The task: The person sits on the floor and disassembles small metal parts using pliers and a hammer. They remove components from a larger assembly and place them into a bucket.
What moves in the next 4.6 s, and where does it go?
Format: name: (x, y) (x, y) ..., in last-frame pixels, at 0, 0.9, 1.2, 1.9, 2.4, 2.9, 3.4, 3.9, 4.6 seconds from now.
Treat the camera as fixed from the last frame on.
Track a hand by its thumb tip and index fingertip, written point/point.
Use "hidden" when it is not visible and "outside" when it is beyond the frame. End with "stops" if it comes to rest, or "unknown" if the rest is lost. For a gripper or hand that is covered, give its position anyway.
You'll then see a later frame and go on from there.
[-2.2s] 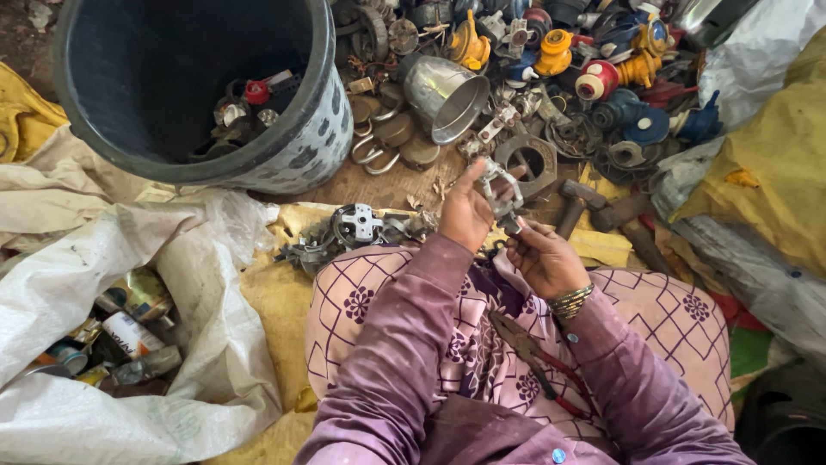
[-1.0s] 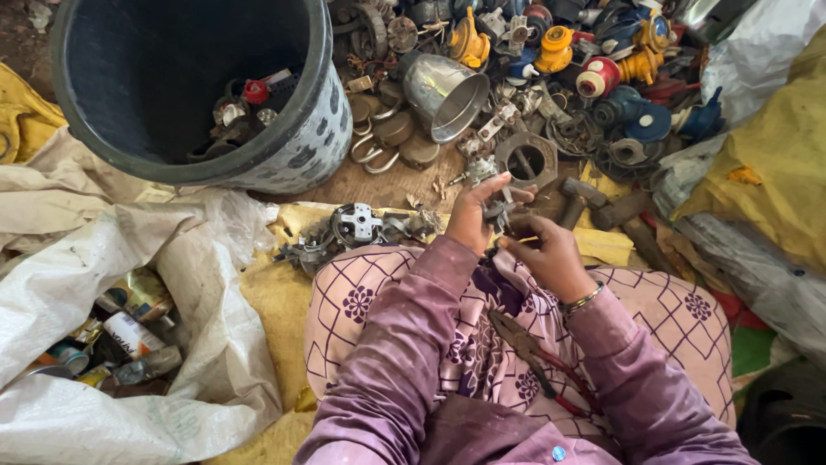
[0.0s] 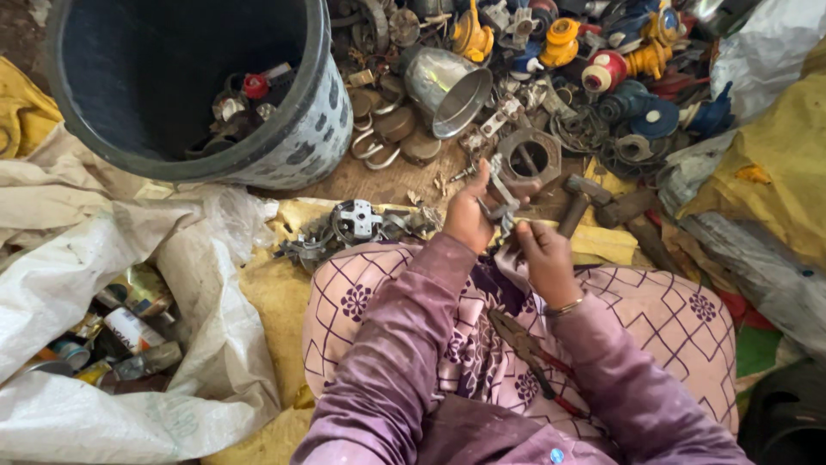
grey cast metal bracket assembly: (502, 200) (505, 208) (509, 215) (503, 218) (503, 221) (506, 210) (519, 204) (521, 200) (534, 221)
left hand: (478, 160)/(522, 170) (493, 166)/(530, 178) (509, 179)/(539, 182) (495, 181)/(524, 196) (506, 188)/(526, 194) (510, 185)/(521, 181) (510, 183)/(531, 180) (500, 180)/(530, 170) (504, 195)/(502, 176)
right hand: (518, 228)/(509, 240) (510, 248)/(501, 253) (508, 260)/(500, 267) (509, 264)/(507, 259) (506, 265)/(514, 256) (507, 251)/(515, 235) (523, 240)/(527, 226) (524, 237)/(530, 229) (556, 227)/(540, 222)

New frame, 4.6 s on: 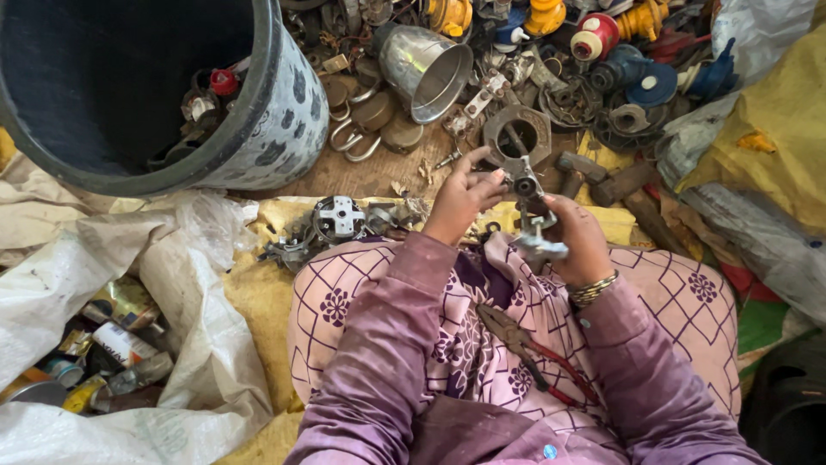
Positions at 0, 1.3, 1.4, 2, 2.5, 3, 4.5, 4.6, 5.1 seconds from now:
grey cast metal bracket assembly: (529, 200) (526, 203) (522, 201) (513, 191) (511, 198) stops
left hand: (496, 175)/(494, 155) (510, 187)/(510, 175) (503, 183)/(509, 170) (504, 182)/(505, 166) (516, 198)/(510, 177) (513, 197)/(506, 179) (524, 200)/(514, 183) (527, 201)/(515, 183) (520, 197)/(510, 185)
right hand: (552, 205)/(535, 201) (549, 204)/(537, 199) (545, 203)/(539, 195) (520, 214)/(536, 202) (532, 210)/(541, 204) stops

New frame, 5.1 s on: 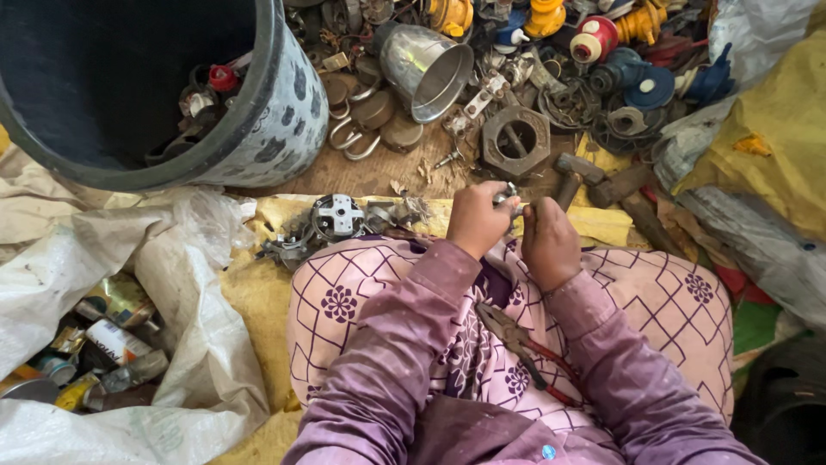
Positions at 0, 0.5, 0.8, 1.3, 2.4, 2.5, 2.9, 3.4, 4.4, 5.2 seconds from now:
grey cast metal bracket assembly: (508, 199) (520, 201) (519, 200) (503, 195) (509, 202) (509, 203) (520, 198) (517, 199) (501, 204) (494, 169)
left hand: (518, 198)/(508, 186) (527, 210)/(521, 188) (526, 204)/(518, 184) (513, 193)/(500, 177) (513, 196)/(503, 183) (514, 198)/(504, 184) (529, 204)/(522, 183) (522, 203)/(515, 187) (468, 162)/(453, 153) (486, 159)/(479, 155)
right hand: (528, 210)/(535, 217) (534, 210)/(522, 220) (537, 203)/(533, 218) (542, 199)/(541, 203) (529, 209)/(537, 205) (525, 209)/(533, 206) (538, 204)/(533, 216) (533, 206)/(538, 221) (503, 225)/(511, 211) (489, 184)/(493, 146)

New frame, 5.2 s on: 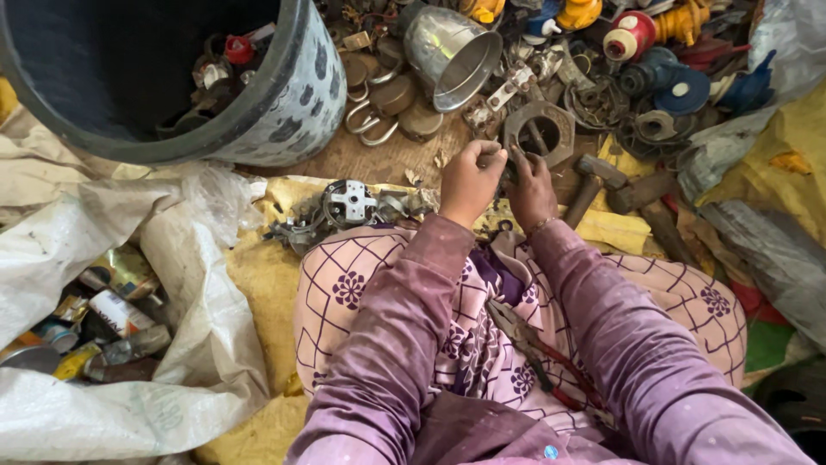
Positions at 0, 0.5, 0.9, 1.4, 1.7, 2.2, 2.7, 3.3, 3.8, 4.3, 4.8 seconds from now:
grey cast metal bracket assembly: (511, 164) (508, 158) (527, 150) (522, 145) (518, 141) (539, 138) (536, 145) (541, 136) stops
small hammer with dark handle: (583, 199) (583, 199) (583, 199) (583, 199) (583, 199) (583, 199) (583, 199) (585, 194) (605, 194) (781, 109) (577, 185)
left hand: (503, 152)/(496, 148) (508, 153)/(502, 152) (509, 158)/(502, 159) (513, 164)/(508, 164) (517, 164)/(508, 164) (519, 168)/(510, 169) (521, 174)/(512, 173) (521, 165)/(511, 165) (516, 158)/(508, 157) (498, 151)/(490, 152) (485, 151)/(478, 152)
right hand: (503, 179)/(511, 139) (509, 166)/(512, 161) (531, 158)/(537, 158) (511, 164)/(527, 150) (510, 163)/(516, 154) (540, 142)/(541, 142) (535, 151)/(544, 154) (566, 188)/(605, 176) (591, 168)/(590, 169) (708, 138)/(703, 125) (562, 172)/(554, 200)

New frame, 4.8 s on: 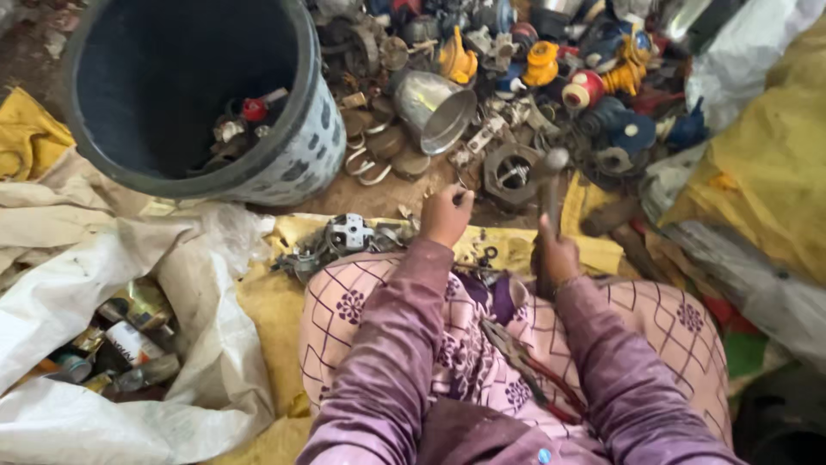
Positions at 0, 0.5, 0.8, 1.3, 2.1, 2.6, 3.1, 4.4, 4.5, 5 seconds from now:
small hammer with dark handle: (549, 213) (561, 176) (518, 210) (564, 241) hidden hidden hidden (551, 241) stops
small shiny winged metal piece: hidden hidden hidden (465, 206) (518, 220) (531, 220) (533, 207) (501, 241) (501, 241) (508, 237)
left hand: (471, 194)/(465, 195) (475, 293)/(468, 294) (478, 283)/(467, 282) (461, 205)/(459, 196) (488, 210)/(502, 212) (515, 212)/(520, 205) (524, 210)/(525, 203) (499, 222)/(494, 241) (497, 221)/(493, 240) (484, 211)/(493, 224)
right hand: (542, 210)/(538, 236) (549, 173)/(541, 194) (510, 212)/(508, 244) (544, 255)/(559, 249) (534, 223)/(530, 225) (547, 224)/(548, 220) (553, 215)/(551, 215) (515, 243)/(512, 260) (513, 246)/(515, 256) (515, 248)/(509, 262)

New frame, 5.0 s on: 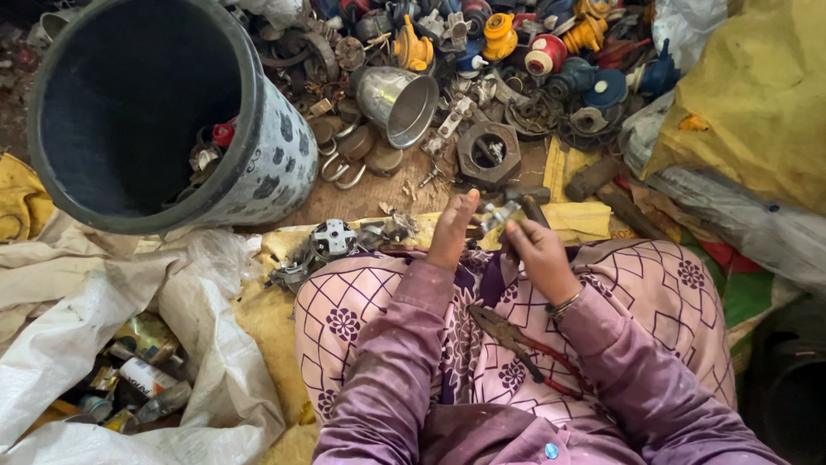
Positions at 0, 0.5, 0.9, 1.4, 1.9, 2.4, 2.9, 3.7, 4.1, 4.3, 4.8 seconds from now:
grey cast metal bracket assembly: (490, 150) (490, 150) (490, 150) (490, 150) (492, 154) (490, 153) (485, 150) (482, 152) (493, 142) (491, 148) (471, 170)
small shiny winged metal piece: (499, 216) (484, 227) (499, 203) hidden hidden hidden hidden hidden hidden hidden hidden
left hand: (471, 195)/(483, 205) (489, 208)/(496, 211) (486, 185)/(444, 167) (503, 206)/(482, 182) (472, 197)/(474, 194) (478, 196)/(479, 192) (479, 197)/(480, 193) (483, 201)/(485, 199) (489, 201)/(490, 199) (486, 203)/(487, 201) (472, 188)/(469, 177)
right hand: (508, 226)/(505, 241) (491, 234)/(479, 243) (501, 214)/(499, 220) (463, 188)/(471, 167) (516, 150)/(518, 143) (507, 160)/(523, 146) (503, 152)/(515, 147) (491, 160)/(493, 143) (532, 132)/(529, 128) (536, 145)/(527, 138) (531, 170)/(514, 166)

